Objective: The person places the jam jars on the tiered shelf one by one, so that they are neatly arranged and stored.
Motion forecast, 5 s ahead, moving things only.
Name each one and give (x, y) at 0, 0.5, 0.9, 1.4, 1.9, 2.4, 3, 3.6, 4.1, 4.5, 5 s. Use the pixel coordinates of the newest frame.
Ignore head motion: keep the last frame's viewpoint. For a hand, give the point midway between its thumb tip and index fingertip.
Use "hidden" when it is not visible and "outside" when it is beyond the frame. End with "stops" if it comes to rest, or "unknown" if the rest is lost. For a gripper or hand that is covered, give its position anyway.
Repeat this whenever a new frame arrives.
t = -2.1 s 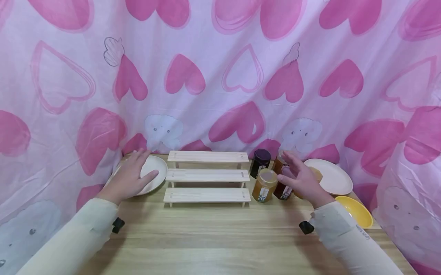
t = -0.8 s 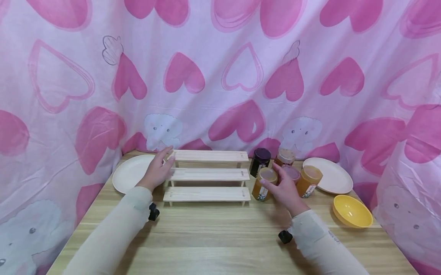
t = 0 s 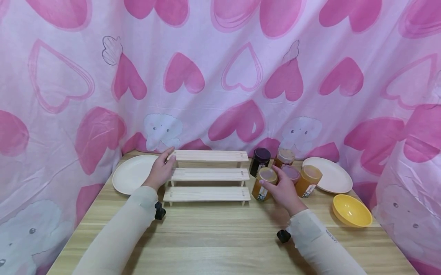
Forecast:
yellow jam jar: (265, 184) (265, 184) (264, 184) (263, 185) (263, 184) (265, 176) (253, 165) (235, 155) (221, 148) (208, 145) (196, 142)
right hand: (268, 173) (267, 175) (268, 176) (266, 176) (266, 175) (267, 165) (254, 154) (234, 142) (219, 136) (205, 133) (194, 128)

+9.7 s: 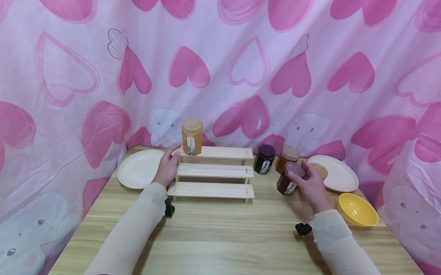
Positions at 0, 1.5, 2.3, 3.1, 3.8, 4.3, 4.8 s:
red jam jar: (290, 179) (289, 180) (281, 165) (255, 148) (240, 141) (236, 140) (236, 140)
right hand: (298, 165) (292, 170) (284, 153) (257, 136) (241, 129) (236, 127) (237, 127)

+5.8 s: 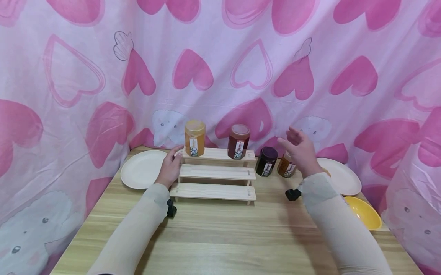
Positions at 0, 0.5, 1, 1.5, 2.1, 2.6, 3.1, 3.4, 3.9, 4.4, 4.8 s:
orange-yellow jam jar: (315, 181) (315, 181) (315, 181) (315, 181) (314, 182) (314, 182) (313, 181) (311, 181) (306, 178) (295, 175) (284, 174)
right hand: (286, 131) (314, 138) (331, 154) (327, 167) (322, 173) (319, 173) (318, 172) (316, 171) (313, 166) (300, 163) (289, 161)

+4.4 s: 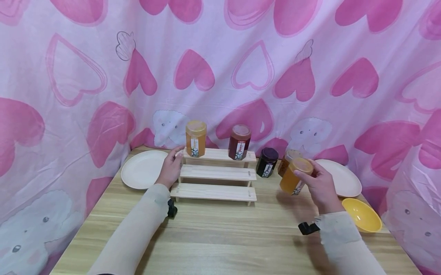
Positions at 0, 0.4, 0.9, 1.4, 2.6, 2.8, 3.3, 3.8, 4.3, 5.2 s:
orange-yellow jam jar: (296, 176) (285, 175) (269, 173) (249, 171) (219, 165) (218, 164) stops
right hand: (301, 164) (290, 162) (271, 160) (249, 158) (216, 151) (216, 151) (215, 151) (240, 147) (277, 141) (273, 149)

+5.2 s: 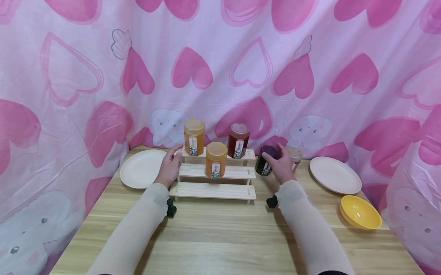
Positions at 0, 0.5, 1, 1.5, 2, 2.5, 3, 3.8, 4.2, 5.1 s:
dark purple jam jar: (266, 160) (266, 161) (267, 163) (271, 167) (271, 174) (249, 181) (223, 190) (198, 186) (193, 184) (190, 180)
right hand: (272, 147) (270, 151) (269, 153) (273, 155) (271, 162) (249, 169) (219, 179) (193, 175) (187, 173) (187, 171)

